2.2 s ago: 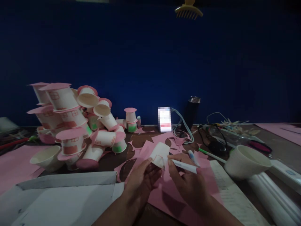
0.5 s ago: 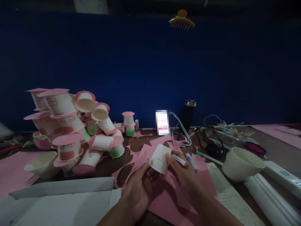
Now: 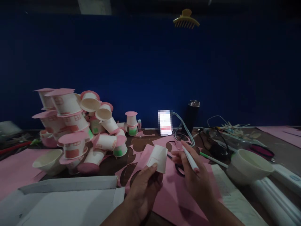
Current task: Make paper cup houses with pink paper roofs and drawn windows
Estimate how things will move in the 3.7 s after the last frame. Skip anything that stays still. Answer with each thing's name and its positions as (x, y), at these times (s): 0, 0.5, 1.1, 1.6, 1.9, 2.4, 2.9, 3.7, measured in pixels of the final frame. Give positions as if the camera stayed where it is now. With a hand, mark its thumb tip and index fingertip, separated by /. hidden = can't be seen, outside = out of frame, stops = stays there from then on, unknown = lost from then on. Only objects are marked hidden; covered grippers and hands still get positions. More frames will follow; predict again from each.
white marker with pink cap: (190, 159) (184, 171) (182, 171) (180, 170) (180, 170) (180, 171) (179, 172) (188, 167)
right hand: (181, 155)/(180, 143) (171, 169)/(167, 162) (169, 169)/(165, 164) (169, 169)/(165, 164) (169, 169)/(165, 163) (168, 170)/(164, 165) (167, 171)/(163, 167) (174, 164)/(169, 158)

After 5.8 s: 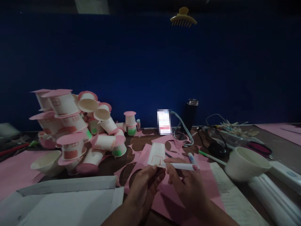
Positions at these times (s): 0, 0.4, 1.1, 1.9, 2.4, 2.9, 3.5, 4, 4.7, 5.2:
left hand: (157, 165)/(159, 166) (156, 166)/(157, 166) (157, 166)/(157, 167) (158, 166)/(159, 167) (162, 167)/(165, 168) (165, 166)/(167, 176) (163, 169)/(167, 177) (163, 170)/(167, 182) stops

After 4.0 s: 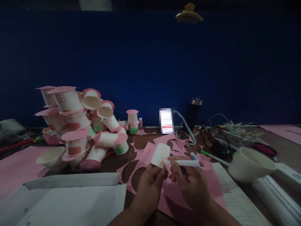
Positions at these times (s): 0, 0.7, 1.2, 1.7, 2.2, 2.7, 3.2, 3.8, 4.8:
left hand: (166, 168)/(170, 180) (166, 169)/(170, 180) (166, 168)/(170, 180) (166, 168)/(170, 179) (166, 167)/(169, 178) (165, 166)/(168, 173) (165, 166)/(168, 172) (164, 165)/(168, 170) (165, 164)/(171, 169)
right hand: (172, 162)/(167, 163) (170, 164)/(165, 171) (172, 163)/(169, 169) (172, 162)/(168, 169) (173, 159)/(170, 167) (174, 159)/(172, 166) (173, 161)/(170, 171) (172, 162)/(168, 167) (171, 162)/(167, 165)

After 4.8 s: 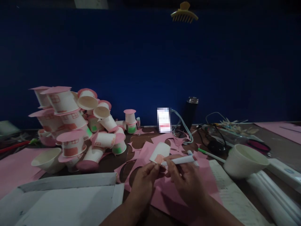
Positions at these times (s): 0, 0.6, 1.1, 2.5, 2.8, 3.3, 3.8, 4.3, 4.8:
left hand: (162, 163)/(168, 168) (160, 161)/(164, 165) (160, 161)/(163, 163) (161, 162)/(165, 167) (164, 164)/(169, 170) (162, 163)/(166, 170) (164, 165)/(168, 171) (163, 164)/(167, 170) (161, 162)/(164, 169)
right hand: (168, 160)/(164, 163) (171, 158)/(167, 158) (172, 158)/(168, 157) (173, 157)/(169, 158) (171, 159)/(167, 160) (172, 158)/(167, 160) (171, 158)/(167, 160) (170, 159)/(166, 162) (168, 160)/(165, 167)

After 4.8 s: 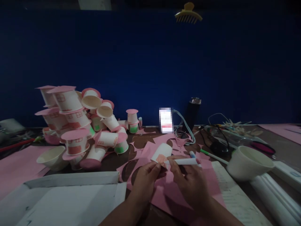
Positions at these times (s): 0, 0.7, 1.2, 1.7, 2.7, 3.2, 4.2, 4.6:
white marker with pink cap: (183, 161) (196, 160) (190, 160) (186, 160) (187, 159) (189, 158) (182, 163) (182, 163)
left hand: (163, 162)/(166, 169) (160, 160)/(162, 162) (161, 161)/(164, 162) (161, 160)/(164, 162) (161, 161)/(165, 164) (163, 162)/(167, 167) (166, 165)/(170, 172) (165, 166)/(169, 176)
right hand: (171, 160)/(168, 167) (180, 157)/(176, 154) (177, 158)/(172, 156) (175, 158)/(171, 160) (175, 158)/(171, 159) (176, 157)/(172, 156) (171, 163)/(165, 162) (170, 162)/(165, 162)

